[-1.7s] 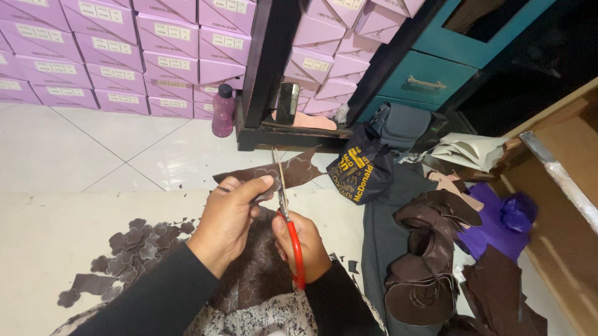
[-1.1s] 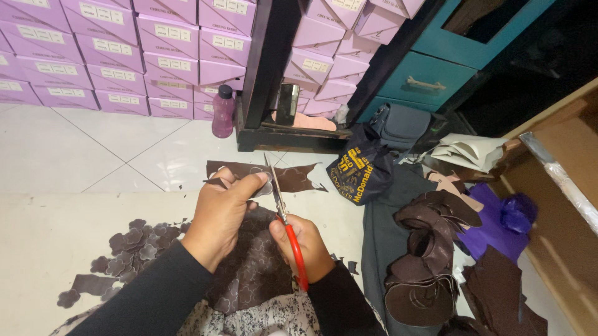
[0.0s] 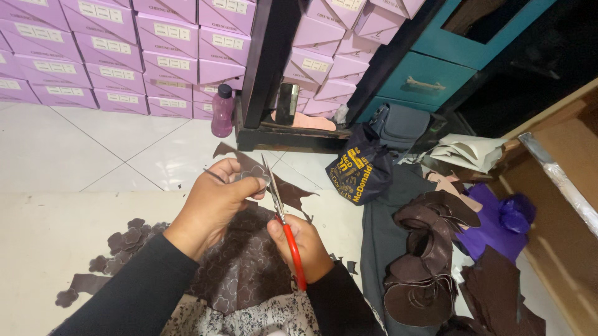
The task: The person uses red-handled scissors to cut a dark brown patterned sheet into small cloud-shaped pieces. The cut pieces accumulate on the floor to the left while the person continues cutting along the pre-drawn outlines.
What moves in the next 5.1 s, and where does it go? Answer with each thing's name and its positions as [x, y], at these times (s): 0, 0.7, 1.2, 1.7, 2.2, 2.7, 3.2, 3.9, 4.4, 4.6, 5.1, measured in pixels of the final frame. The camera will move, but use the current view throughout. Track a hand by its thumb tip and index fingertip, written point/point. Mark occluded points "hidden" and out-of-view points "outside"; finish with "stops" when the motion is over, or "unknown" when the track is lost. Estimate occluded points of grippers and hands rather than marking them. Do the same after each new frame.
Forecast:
left hand: [262, 181]/[255, 173] [257, 187]/[251, 176] [273, 183]/[274, 183] [269, 183]/[275, 186] [261, 184]/[267, 188] [266, 185]/[267, 181] [270, 185]/[270, 184] [265, 182]/[262, 177] [270, 189]/[269, 188] [271, 187]/[268, 186] [270, 185]/[267, 179]
right hand: [273, 223]/[278, 241] [271, 227]/[278, 247] [276, 220]/[273, 234] [278, 222]/[279, 239] [277, 224]/[283, 244] [276, 229]/[271, 239] [281, 230]/[273, 244] [289, 218]/[268, 246] [286, 229]/[274, 242] [287, 228]/[278, 240] [282, 221]/[277, 236]

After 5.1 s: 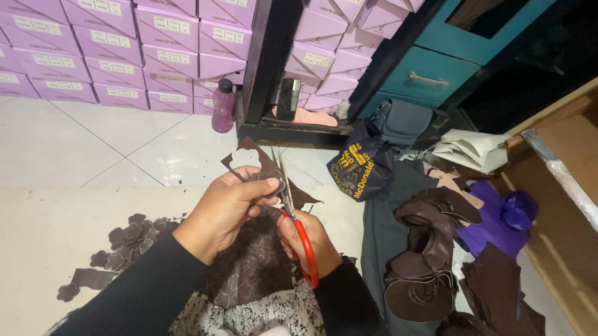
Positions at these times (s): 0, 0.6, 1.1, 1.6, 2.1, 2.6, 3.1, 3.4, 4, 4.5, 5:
left hand: [271, 181]/[268, 174] [268, 175]/[270, 179] [264, 178]/[265, 178] [271, 176]/[277, 176] [270, 180]/[275, 184] [263, 174]/[266, 178] [266, 177]/[266, 184] [263, 176]/[264, 184] [257, 176]/[259, 187] [263, 184]/[264, 190] [269, 183]/[269, 181]
right hand: [283, 217]/[278, 231] [281, 220]/[287, 240] [279, 223]/[287, 243] [278, 216]/[278, 235] [282, 217]/[284, 237] [276, 215]/[278, 238] [276, 216]/[278, 238] [276, 218]/[282, 238] [276, 223]/[283, 244] [277, 226]/[278, 242] [281, 226]/[277, 242]

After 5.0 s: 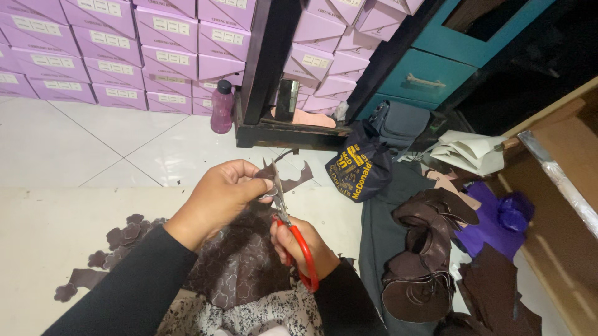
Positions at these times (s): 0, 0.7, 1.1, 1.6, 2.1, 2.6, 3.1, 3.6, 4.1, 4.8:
left hand: [268, 183]/[268, 181] [269, 181]/[266, 180] [271, 181]/[267, 185] [270, 179]/[266, 184] [264, 173]/[262, 179] [259, 175]/[261, 181] [264, 169]/[269, 173] [271, 177]/[272, 185] [270, 176]/[272, 183] [265, 173]/[267, 175]

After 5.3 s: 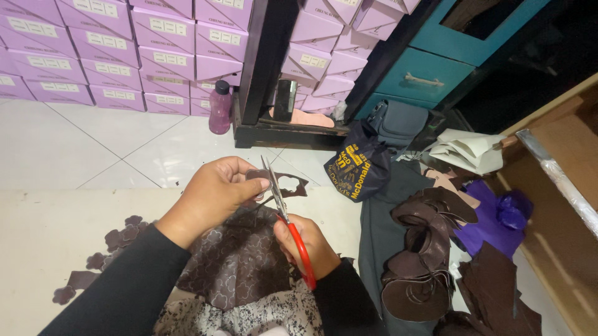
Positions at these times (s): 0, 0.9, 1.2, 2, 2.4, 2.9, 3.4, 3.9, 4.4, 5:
red-handled scissors: [287, 221] [285, 223] [284, 225] [284, 226] [284, 224] [285, 221] [285, 223] [290, 222] [294, 221] [327, 207]
left hand: [265, 182]/[263, 181] [258, 184]/[254, 171] [260, 188]/[254, 174] [257, 189]/[252, 173] [262, 186]/[262, 181] [268, 183]/[261, 183] [259, 181]/[258, 179] [263, 178]/[265, 181] [264, 186]/[268, 189] [155, 197]/[146, 192]
right hand: [278, 221]/[281, 242] [274, 227]/[277, 242] [273, 232]/[273, 240] [272, 231]/[276, 244] [277, 229]/[273, 241] [274, 223]/[278, 242] [273, 225]/[283, 246] [277, 224]/[285, 245] [288, 221]/[291, 243] [322, 201]/[313, 225]

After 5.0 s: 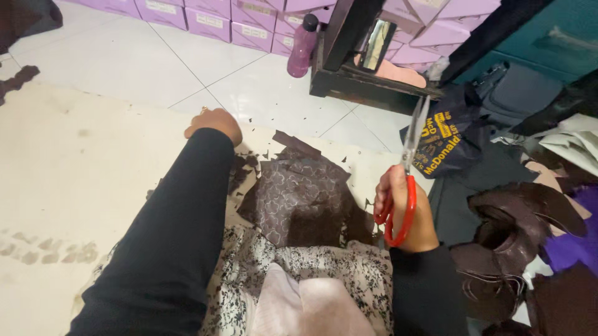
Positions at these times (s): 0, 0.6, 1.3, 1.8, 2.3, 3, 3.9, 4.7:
red-handled scissors: [405, 175] [447, 173] [434, 175] [398, 148] [428, 140] [366, 178] [361, 176] [360, 175]
jagged brown patterned scrap: hidden hidden [297, 189] [366, 133] [374, 122] [350, 110] [354, 119] [346, 118]
left hand: [229, 129]/[222, 123] [296, 195]/[295, 194] [294, 200]/[292, 187] [354, 155]/[350, 139] [364, 132]/[364, 133] [355, 120]/[355, 115] [357, 131]/[351, 130] [352, 131]/[349, 130]
right hand: [401, 166]/[383, 190] [451, 168]/[416, 191] [428, 168]/[404, 192] [373, 144]/[371, 154] [390, 138]/[402, 148] [349, 183]/[344, 182] [353, 171]/[338, 184] [350, 170]/[340, 187]

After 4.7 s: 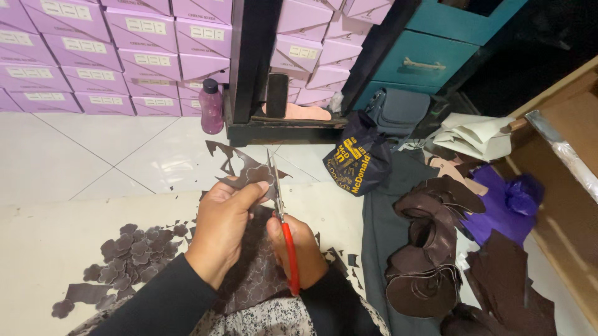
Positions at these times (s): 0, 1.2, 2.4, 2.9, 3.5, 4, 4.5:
left hand: [262, 185]/[260, 183] [258, 176]/[257, 167] [262, 179]/[261, 173] [260, 181]/[259, 174] [257, 179]/[262, 172] [267, 184]/[267, 178] [268, 184]/[264, 184]
right hand: [272, 220]/[269, 238] [278, 218]/[275, 229] [274, 224]/[272, 235] [275, 225]/[276, 238] [277, 234]/[279, 243] [285, 226]/[277, 237] [282, 221]/[279, 235]

